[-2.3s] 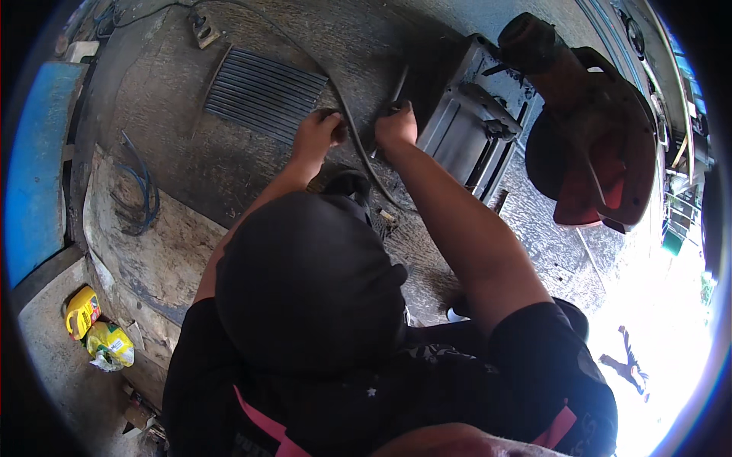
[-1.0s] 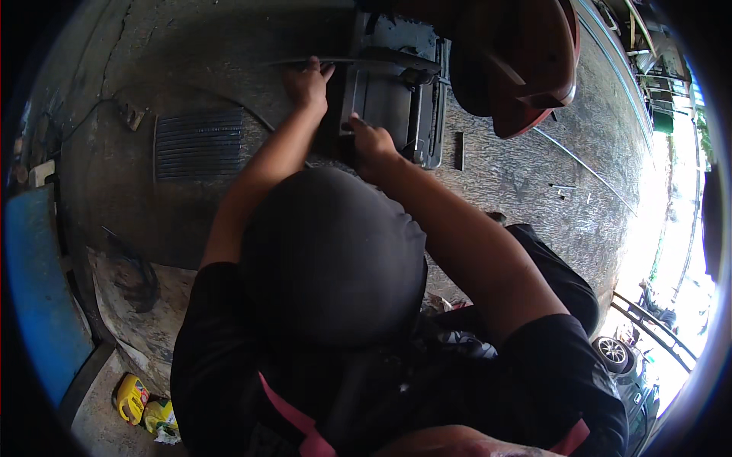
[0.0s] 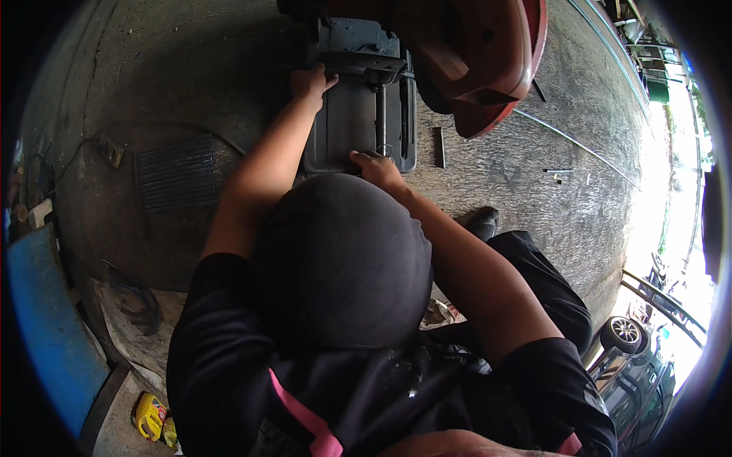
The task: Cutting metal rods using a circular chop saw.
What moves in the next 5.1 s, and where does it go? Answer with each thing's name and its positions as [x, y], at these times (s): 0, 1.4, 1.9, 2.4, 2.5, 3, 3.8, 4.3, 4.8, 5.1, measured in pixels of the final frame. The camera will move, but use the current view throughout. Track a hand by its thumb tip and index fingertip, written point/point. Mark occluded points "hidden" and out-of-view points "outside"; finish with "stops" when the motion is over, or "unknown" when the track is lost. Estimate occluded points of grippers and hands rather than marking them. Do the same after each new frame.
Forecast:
short metal rod: [337, 72] [331, 73] [329, 88] [341, 93] [342, 63] stops
long metal rod: [570, 139] [570, 139] [570, 139] [570, 139] [570, 139] [545, 124] [535, 116] stops
metal vise screw with crank handle: [381, 154] [381, 155] [384, 189] [383, 195] stops
left hand: [322, 64]/[323, 67] [325, 73]/[328, 79] [291, 62]/[285, 77] [313, 86]/[292, 94] [334, 102]/[316, 107] [272, 117]/[272, 100] [238, 129]/[233, 123] [246, 123]/[242, 119] [251, 119]/[249, 114] [252, 119]/[248, 114]
right hand: [354, 154]/[350, 157] [353, 165]/[348, 155] [375, 175]/[372, 174] [441, 114]/[437, 121] [456, 106]/[449, 112] [490, 87]/[482, 97] [487, 92]/[485, 93] stops

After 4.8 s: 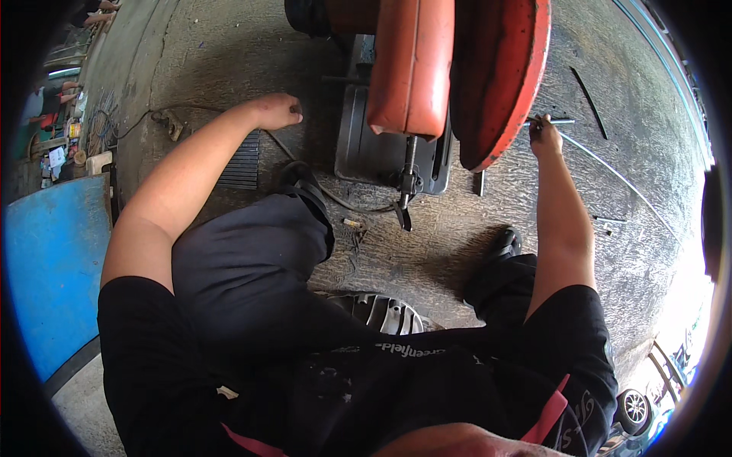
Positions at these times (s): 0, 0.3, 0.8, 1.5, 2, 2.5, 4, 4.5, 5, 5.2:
left hand: [300, 118]/[300, 113] [300, 119]/[299, 113] [301, 116]/[302, 112] [304, 116]/[305, 113] [282, 126]/[276, 121] [285, 128]/[279, 128] [311, 77]/[307, 84] [341, 71]/[346, 82] [340, 72]/[343, 82] [325, 68]/[333, 78]
right hand: [547, 115]/[541, 116] [549, 118]/[542, 121] [540, 110]/[533, 115] [542, 118]/[533, 122] [541, 122]/[538, 124] [518, 113]/[508, 110] [500, 111]/[494, 108] [505, 110]/[491, 107] [506, 110]/[496, 105] [498, 105]/[492, 106]

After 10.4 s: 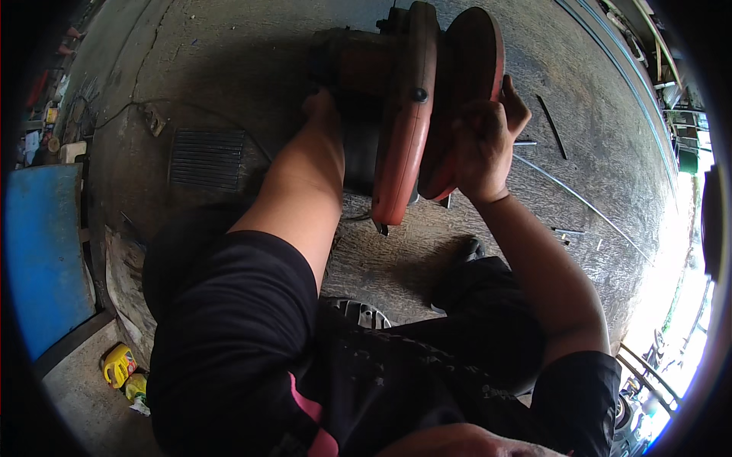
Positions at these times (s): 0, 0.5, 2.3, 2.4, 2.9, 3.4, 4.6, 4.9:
short metal rod: hidden hidden hidden hidden hidden [208, 30] [183, 46] [214, 54]
red chop saw: [409, 109] [408, 106] [382, 104] [396, 105] [401, 109] [402, 106] [404, 96] [404, 96]
left hand: [345, 126]/[335, 132] [323, 81]/[322, 96] [296, 96]/[279, 92] [310, 94]/[296, 90] [293, 111]/[288, 100] [151, 58]/[153, 60] [183, 25]/[209, 7] [205, 24]/[209, 26]
right hand: [461, 123]/[467, 108] [461, 124]/[465, 105] [446, 119]/[449, 97] [451, 121]/[454, 100] [456, 119]/[460, 101] [462, 92]/[485, 69] [387, 120]/[335, 156] [288, 211]/[309, 189]

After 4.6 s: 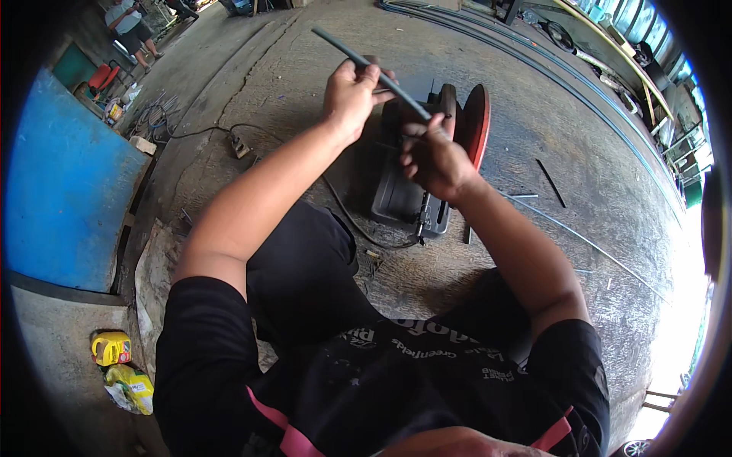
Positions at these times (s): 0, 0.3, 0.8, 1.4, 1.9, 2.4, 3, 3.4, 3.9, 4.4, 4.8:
short metal rod: [373, 74] [345, 95] [350, 148] [351, 171] hidden hidden hidden hidden hidden hidden hidden
red chop saw: [446, 128] [446, 128] [446, 128] [446, 128] [446, 128] [437, 136] [436, 143] [447, 159] [437, 165] [440, 156] [440, 150]
left hand: [375, 67]/[382, 66] [346, 76]/[345, 79] [354, 140]/[350, 137] [345, 178]/[343, 178] [354, 152]/[345, 149] [403, 226]/[404, 239] [386, 223]/[390, 233] [424, 238]/[420, 250] [414, 214]/[421, 236] [394, 220]/[412, 237] [390, 210]/[398, 220]
right hand: [439, 118]/[418, 134] [389, 165]/[392, 173] [410, 180]/[414, 183] [453, 159]/[454, 156] [497, 132]/[497, 134] [481, 136]/[486, 133] [480, 141]/[484, 138] [487, 154]/[490, 152] [487, 149]/[489, 152] [482, 155]/[485, 155] [483, 157]/[486, 157]

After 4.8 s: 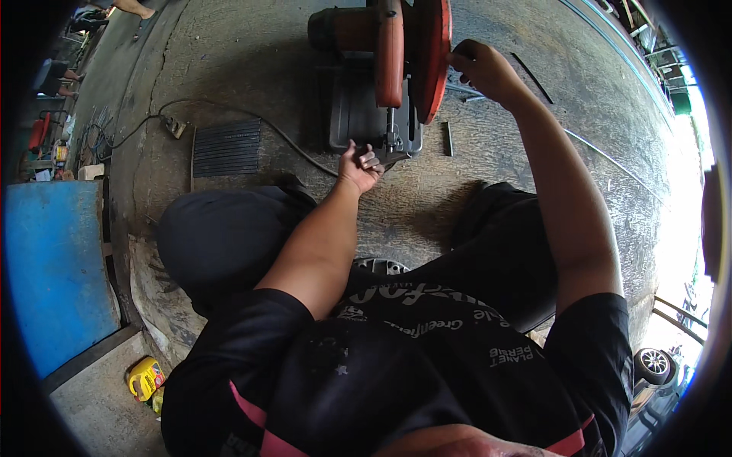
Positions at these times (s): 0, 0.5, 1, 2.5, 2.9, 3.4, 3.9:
left hand: [351, 140]/[363, 149] [338, 159]/[358, 160] [372, 150]/[380, 162] [375, 157]/[381, 167] [368, 155]/[380, 156] [358, 141]/[370, 150] [403, 146]/[396, 157]
right hand: [450, 58]/[454, 58] [453, 62]/[457, 61] [451, 59]/[456, 60] [374, 169]/[377, 172] [390, 163]/[396, 150] [402, 170]/[403, 171] [378, 173]/[379, 168]

